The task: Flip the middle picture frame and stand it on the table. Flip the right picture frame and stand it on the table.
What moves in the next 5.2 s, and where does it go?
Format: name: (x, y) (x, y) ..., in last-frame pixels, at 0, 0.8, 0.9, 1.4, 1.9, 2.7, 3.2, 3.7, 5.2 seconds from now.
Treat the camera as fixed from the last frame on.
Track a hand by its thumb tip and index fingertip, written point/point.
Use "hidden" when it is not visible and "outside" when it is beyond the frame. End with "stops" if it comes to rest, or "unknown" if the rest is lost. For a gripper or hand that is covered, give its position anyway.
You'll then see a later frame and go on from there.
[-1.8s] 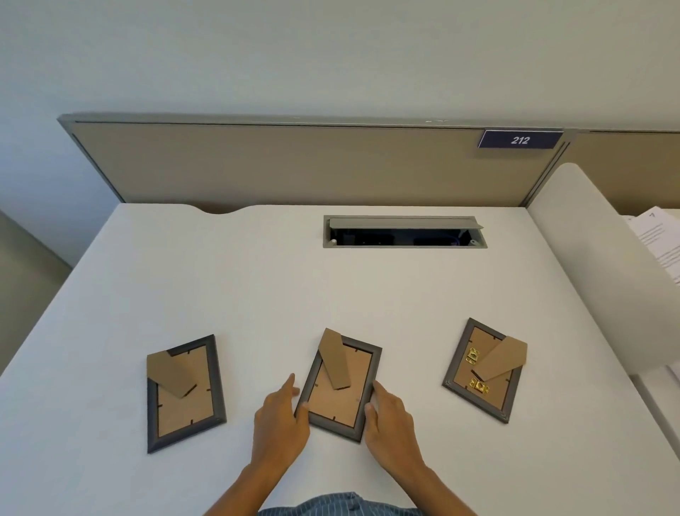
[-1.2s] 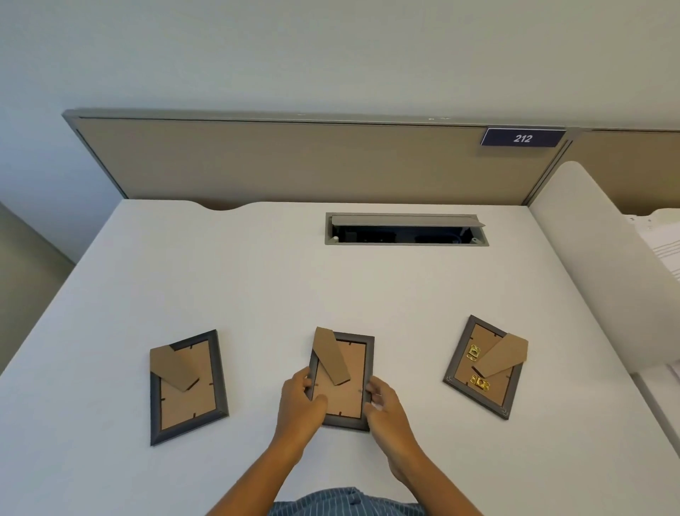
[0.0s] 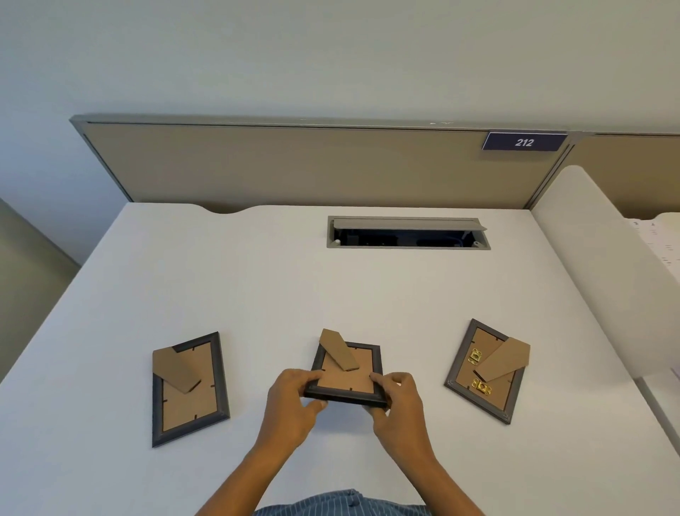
black picture frame with birthday print: (346, 373) (355, 398) (358, 398) (363, 396) (359, 358) (370, 351) (383, 343) stops
left hand: (324, 402)/(318, 374) (322, 327)/(327, 344) (323, 324)/(329, 343) (327, 320)/(333, 339) (325, 314)/(337, 315) (335, 317)/(347, 312) (361, 298)/(367, 288) (363, 301)/(368, 293) (428, 396)/(433, 390)
right hand: (364, 408)/(372, 377) (393, 336)/(384, 360) (396, 333)/(383, 355) (400, 329)/(386, 352) (406, 337)/(386, 347) (425, 344)/(385, 340) (430, 329)/(399, 327) (427, 331)/(402, 325) (469, 402)/(489, 385)

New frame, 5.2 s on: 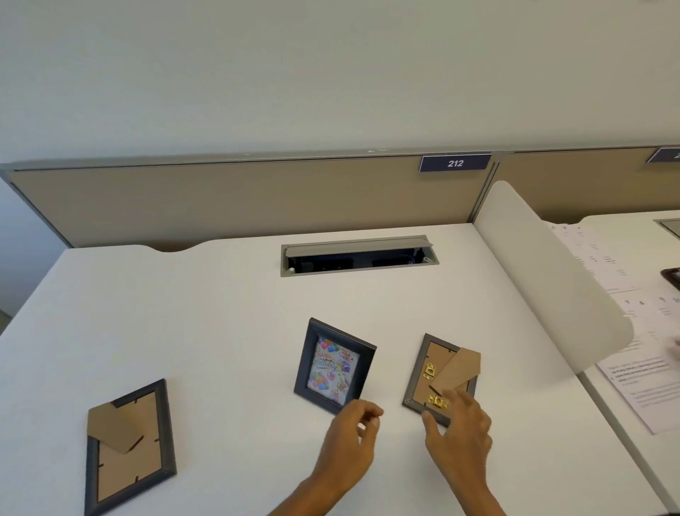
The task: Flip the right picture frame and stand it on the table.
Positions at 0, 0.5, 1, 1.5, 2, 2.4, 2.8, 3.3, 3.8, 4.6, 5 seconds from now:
black picture frame with flower print: (442, 380) (442, 380) (442, 383) (457, 373) (466, 410) (464, 410) (469, 390) (466, 374) stops
left hand: (380, 419)/(385, 412) (432, 418)/(404, 384) (425, 421)/(415, 387) (438, 372)/(435, 359) (442, 333)/(437, 360) (441, 331)/(436, 364) (456, 346)/(455, 338) (446, 346)/(448, 333) (452, 339)/(453, 326) (457, 335)/(461, 326) (466, 341)/(442, 318)
right hand: (424, 419)/(442, 399) (447, 426)/(477, 404) (464, 445)/(469, 405) (485, 393)/(489, 380) (517, 354)/(505, 373) (518, 349)/(501, 376) (529, 350)/(498, 358) (544, 349)/(489, 349) (524, 355)/(488, 353) (517, 360)/(487, 358) (527, 359)/(495, 354)

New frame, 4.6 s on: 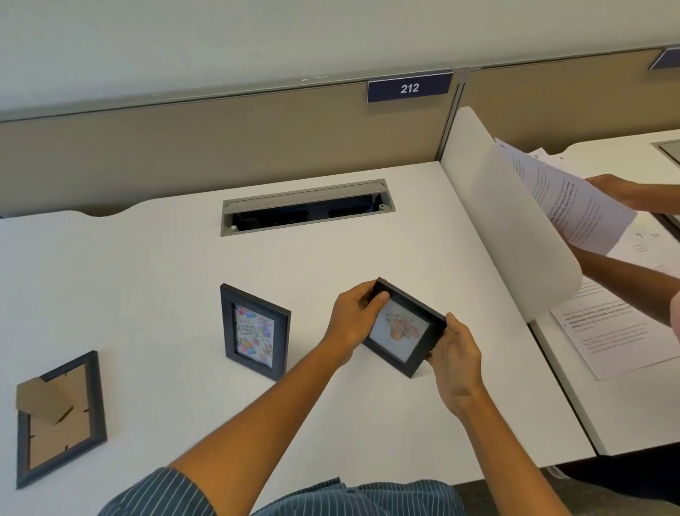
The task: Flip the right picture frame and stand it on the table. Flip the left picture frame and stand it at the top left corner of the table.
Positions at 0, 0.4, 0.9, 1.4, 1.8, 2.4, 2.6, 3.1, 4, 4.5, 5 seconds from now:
brown picture frame with donut print: (58, 417) (58, 417) (58, 417) (58, 417) (58, 417) (58, 417) (58, 417) (55, 415) outside outside (16, 449)
left hand: (383, 294)/(386, 283) (391, 300)/(373, 275) (397, 307)/(366, 259) (269, 317)/(240, 270) (147, 366)/(108, 330) (14, 462)/outside (19, 469)/outside (29, 484)/(12, 440) outside outside outside
right hand: (448, 317)/(422, 315) (451, 317)/(426, 311) (448, 330)/(468, 300) (342, 322)/(365, 280) (212, 354)/(223, 305) (74, 437)/(88, 393) (70, 447)/(95, 403) (57, 454)/(84, 409) (19, 407)/(20, 398) outside/(24, 390) (29, 377)/(6, 418)

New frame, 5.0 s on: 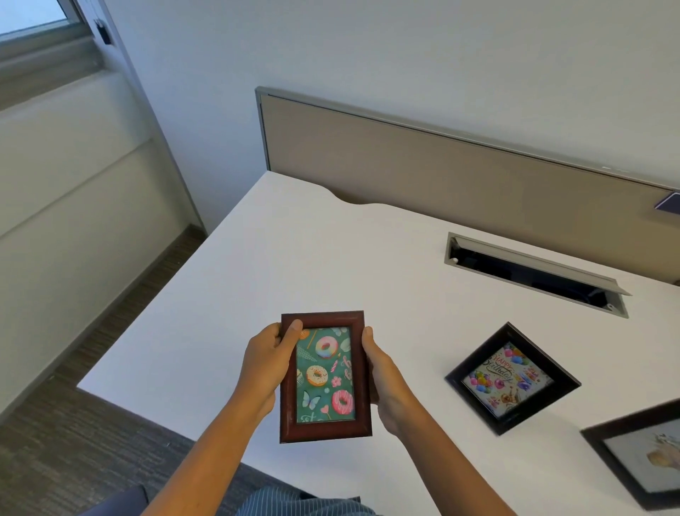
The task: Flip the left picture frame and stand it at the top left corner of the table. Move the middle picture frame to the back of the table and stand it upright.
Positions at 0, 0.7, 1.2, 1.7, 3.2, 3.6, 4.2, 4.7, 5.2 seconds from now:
brown picture frame with donut print: (325, 376) (329, 374) (323, 331) (302, 257) (273, 182) stops
left hand: (295, 322)/(300, 333) (304, 322)/(307, 330) (296, 290)/(301, 303) (276, 228)/(280, 237) (263, 182)/(245, 185) (283, 257)/(258, 235) (375, 348)/(348, 309) (486, 390)/(453, 340) (502, 343)/(485, 324)
right hand: (368, 328)/(331, 348) (381, 330)/(341, 355) (364, 286)/(328, 315) (328, 222)/(305, 247) (312, 185)/(312, 199) (330, 246)/(341, 231) (402, 359)/(411, 348) (510, 402)/(541, 366) (599, 402)/(568, 394)

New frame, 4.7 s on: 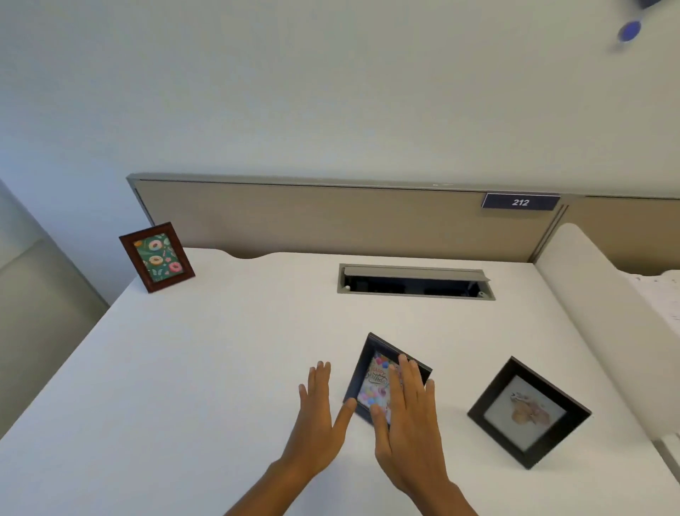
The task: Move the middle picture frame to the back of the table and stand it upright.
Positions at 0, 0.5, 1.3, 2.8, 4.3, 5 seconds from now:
black picture frame with birthday print: (382, 381) (382, 381) (388, 388) (325, 314) (317, 257) (316, 260)
left hand: (351, 401)/(324, 363) (361, 353)/(352, 340) (362, 349)/(368, 345) (295, 288)/(297, 291) (294, 237)/(294, 241) (296, 243)/(291, 245)
right hand: (373, 406)/(394, 364) (445, 381)/(433, 382) (445, 371)/(411, 379) (354, 266)/(329, 294) (334, 222)/(326, 242) (343, 222)/(337, 241)

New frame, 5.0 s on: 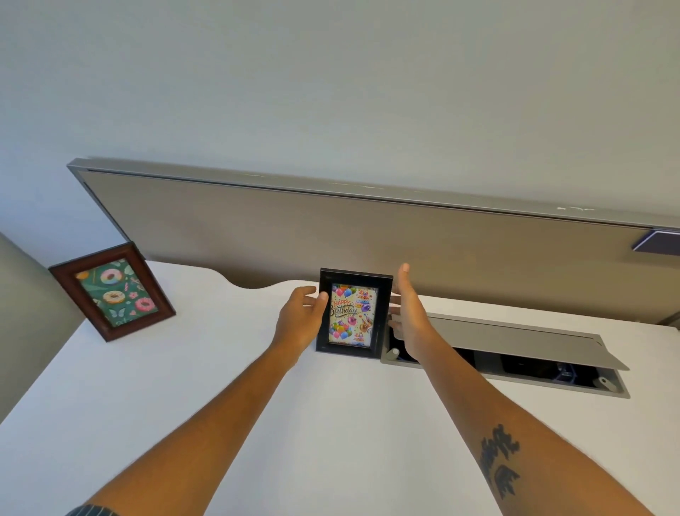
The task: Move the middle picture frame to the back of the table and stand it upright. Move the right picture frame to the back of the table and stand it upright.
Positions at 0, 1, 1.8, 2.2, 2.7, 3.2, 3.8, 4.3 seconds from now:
left hand: (322, 292)/(313, 288) outside/(399, 502) outside outside outside outside outside outside
right hand: (400, 266)/(384, 286) outside/(519, 514) outside outside outside outside outside outside

